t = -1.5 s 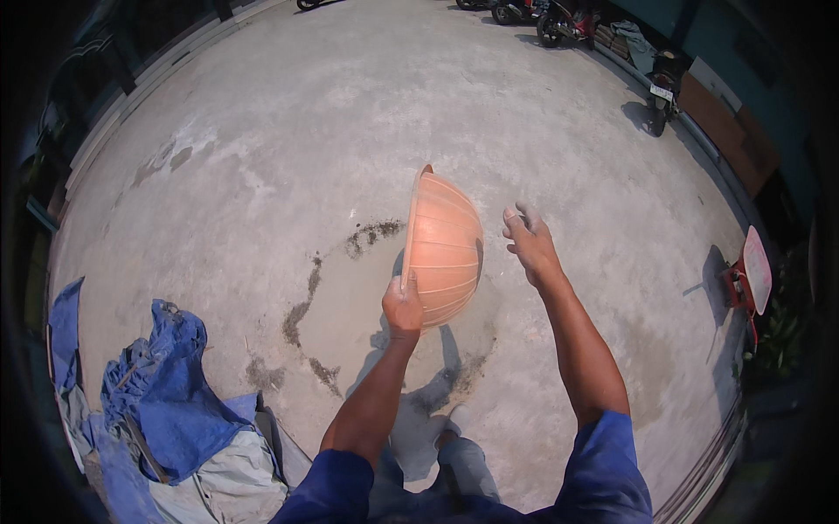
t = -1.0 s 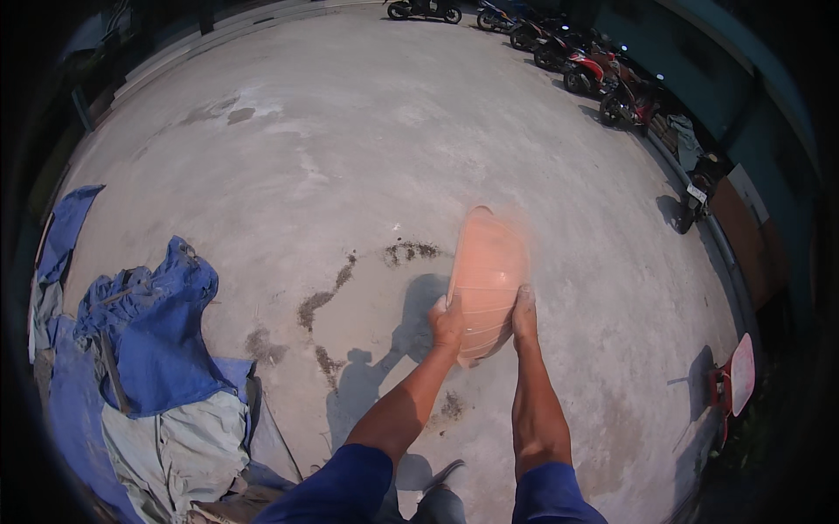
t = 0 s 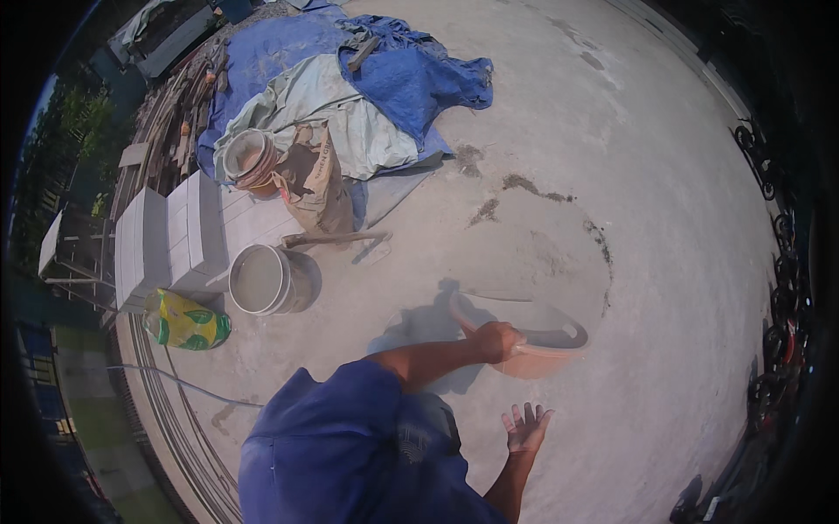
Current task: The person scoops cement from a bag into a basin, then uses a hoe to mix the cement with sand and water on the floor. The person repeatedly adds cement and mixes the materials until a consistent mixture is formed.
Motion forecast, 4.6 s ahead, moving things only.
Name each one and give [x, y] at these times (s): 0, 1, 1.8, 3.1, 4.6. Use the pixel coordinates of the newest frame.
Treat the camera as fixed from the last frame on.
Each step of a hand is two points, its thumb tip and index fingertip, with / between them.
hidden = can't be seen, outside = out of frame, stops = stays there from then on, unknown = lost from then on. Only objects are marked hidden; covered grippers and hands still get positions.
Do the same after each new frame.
orange plastic sieve basket: [527, 341] [250, 453] [165, 253] [220, 214] [220, 214]
wooden-handled hoe: [336, 238] [336, 238] hidden [346, 250] [294, 204]
left hand: [518, 351]/[517, 344] [234, 465]/[235, 469] [143, 267]/[150, 270] [334, 193]/[324, 195] [272, 334]/[269, 320]
right hand: [555, 410]/[539, 407] [437, 382]/[445, 378] [453, 308]/[461, 310] [346, 250]/[345, 257] [292, 192]/[298, 192]

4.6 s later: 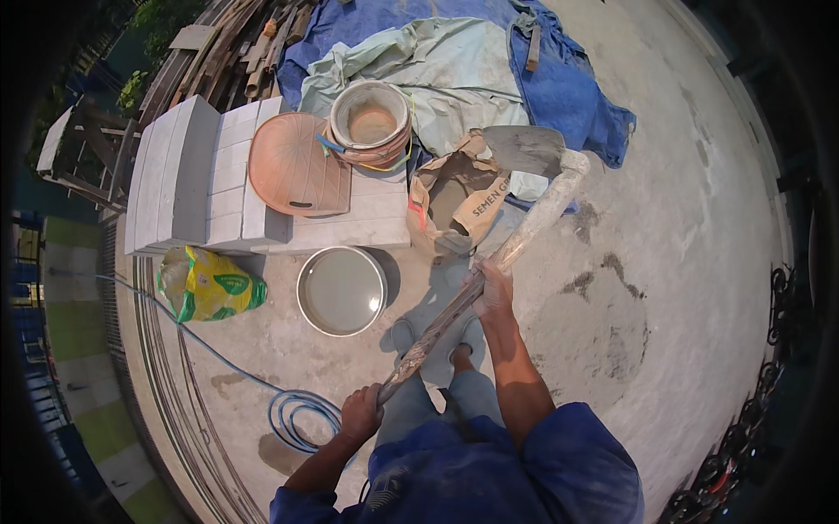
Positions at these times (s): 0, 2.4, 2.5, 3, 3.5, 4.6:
wooden-handled hoe: [478, 282] [436, 284] [433, 280] [446, 260] [453, 214] [653, 232]
left hand: [380, 405]/[378, 387] [426, 373]/[411, 373] [426, 373]/[410, 373] [442, 345]/[442, 317] [449, 223]/[457, 206] unknown
right hand: [480, 259]/[483, 259] [431, 263]/[433, 267] [430, 264]/[432, 268] [438, 242]/[440, 247] [453, 204]/[454, 207] [602, 203]/[593, 205]

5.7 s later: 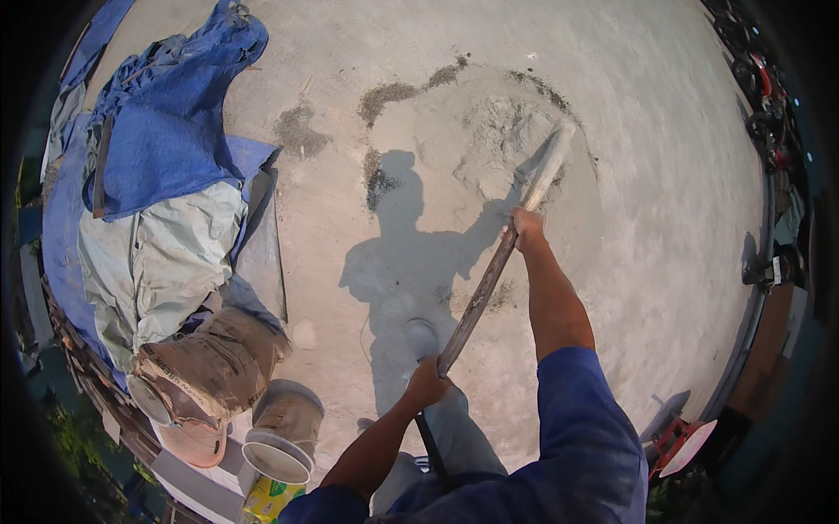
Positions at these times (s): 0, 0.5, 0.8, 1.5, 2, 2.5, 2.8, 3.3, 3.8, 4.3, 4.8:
wooden-handled hoe: [506, 249] [552, 231] [475, 365] [376, 490] [463, 446] [553, 457] [586, 434] [534, 339] [478, 369] [521, 319] [506, 362]
left hand: [445, 380]/[438, 359] [429, 327]/[423, 318] [390, 444]/[380, 438] outside outside [496, 508]/[497, 494] [504, 486]/[505, 469] [472, 402]/[460, 391] [444, 455]/[432, 451] [482, 397]/[470, 399] [456, 449]/[442, 446]
right hand: [509, 210]/[512, 213] [581, 187]/[581, 195] [503, 319]/[507, 327] [384, 425]/[389, 429] [492, 418]/[492, 415] [581, 413]/[576, 419] [624, 394]/[619, 398] [553, 316]/[550, 318] [474, 360]/[480, 359] [526, 296]/[525, 299] [507, 355]/[510, 357]

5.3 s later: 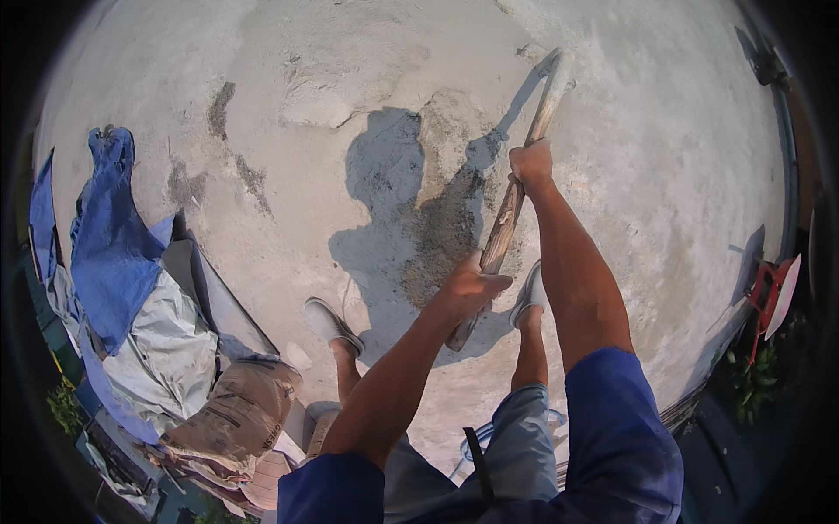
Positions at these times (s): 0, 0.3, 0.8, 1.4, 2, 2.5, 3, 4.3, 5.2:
wooden-handled hoe: [522, 177] [486, 240] [491, 342] [443, 293] [481, 195] [476, 320] [429, 195] [547, 49] [442, 287]
left hand: [509, 278]/[492, 266] [472, 385]/[456, 376] [474, 462]/[466, 457] [463, 424]/[448, 419] [448, 339]/[431, 332] [483, 453]/[472, 453] [426, 351]/[409, 347] [569, 139]/[550, 136] [400, 455]/[386, 430]
right hand: [515, 153]/[528, 152] [474, 214]/[487, 216] [465, 357]/[475, 354] [425, 304]/[431, 303] [464, 183]/[465, 189] [452, 340]/[461, 336] [406, 195]/[410, 199] [537, 56]/[543, 55] [433, 264]/[439, 266]

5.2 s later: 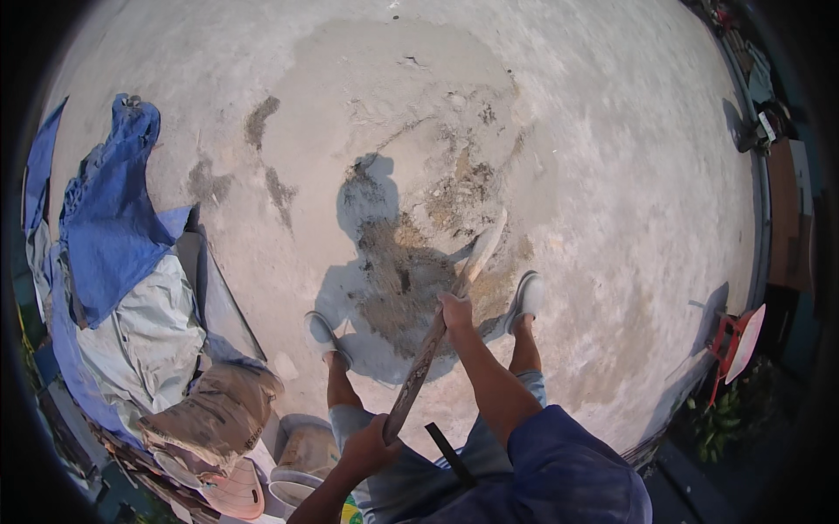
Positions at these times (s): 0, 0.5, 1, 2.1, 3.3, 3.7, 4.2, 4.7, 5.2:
wooden-handled hoe: [448, 309] [509, 254] [564, 185] [527, 263] [432, 355] [461, 217] [465, 329] [457, 183] [472, 319]
left hand: [401, 444]/[388, 424] [441, 378]/[433, 363] [565, 269]/[554, 266] [453, 383]/[442, 369] [340, 476]/[333, 468] [422, 338]/[407, 327] [469, 450]/[461, 447] [441, 318]/[420, 312] [480, 445]/[468, 444]
right hand: [440, 292]/[444, 295] [500, 244]/[506, 243] [550, 186]/[559, 185] [520, 253]/[522, 257] [417, 344]/[426, 340] [451, 198]/[455, 202] [447, 352]/[455, 345] [444, 168]/[446, 177] [453, 340]/[461, 331]

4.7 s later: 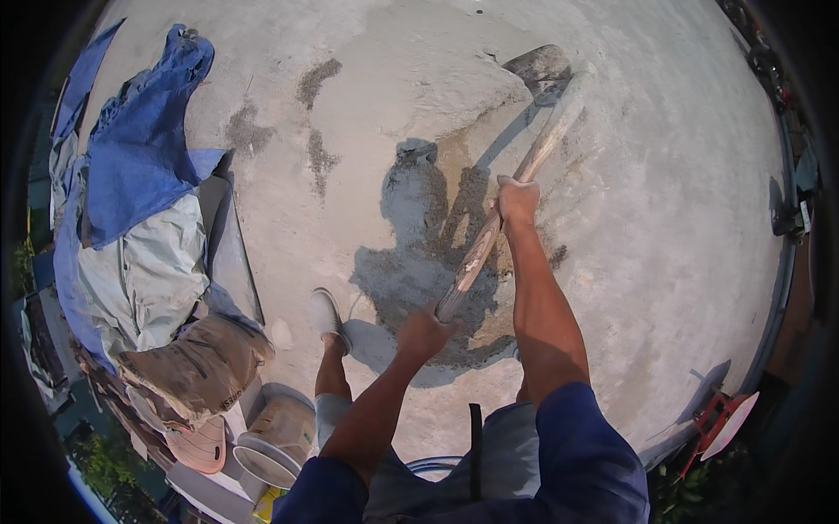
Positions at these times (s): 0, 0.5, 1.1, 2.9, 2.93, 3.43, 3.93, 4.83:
wooden-handled hoe: [511, 196] [486, 337] [531, 186] [476, 262] [482, 269] [591, 198] [579, 139] [461, 348]
left hand: [460, 331]/[439, 319] [460, 464]/[448, 460] [509, 309]/[483, 299] [509, 386]/[495, 383] [514, 396]/[500, 393] [550, 338]/[532, 330] [589, 216]/[575, 210] [396, 475]/[389, 462]
right hand: [501, 178]/[501, 188] [463, 355]/[473, 348] [514, 183]/[524, 186] [463, 257]/[470, 252] [468, 271]/[475, 265] [571, 203]/[581, 198] [569, 148]/[580, 140] [445, 349]/[450, 349]

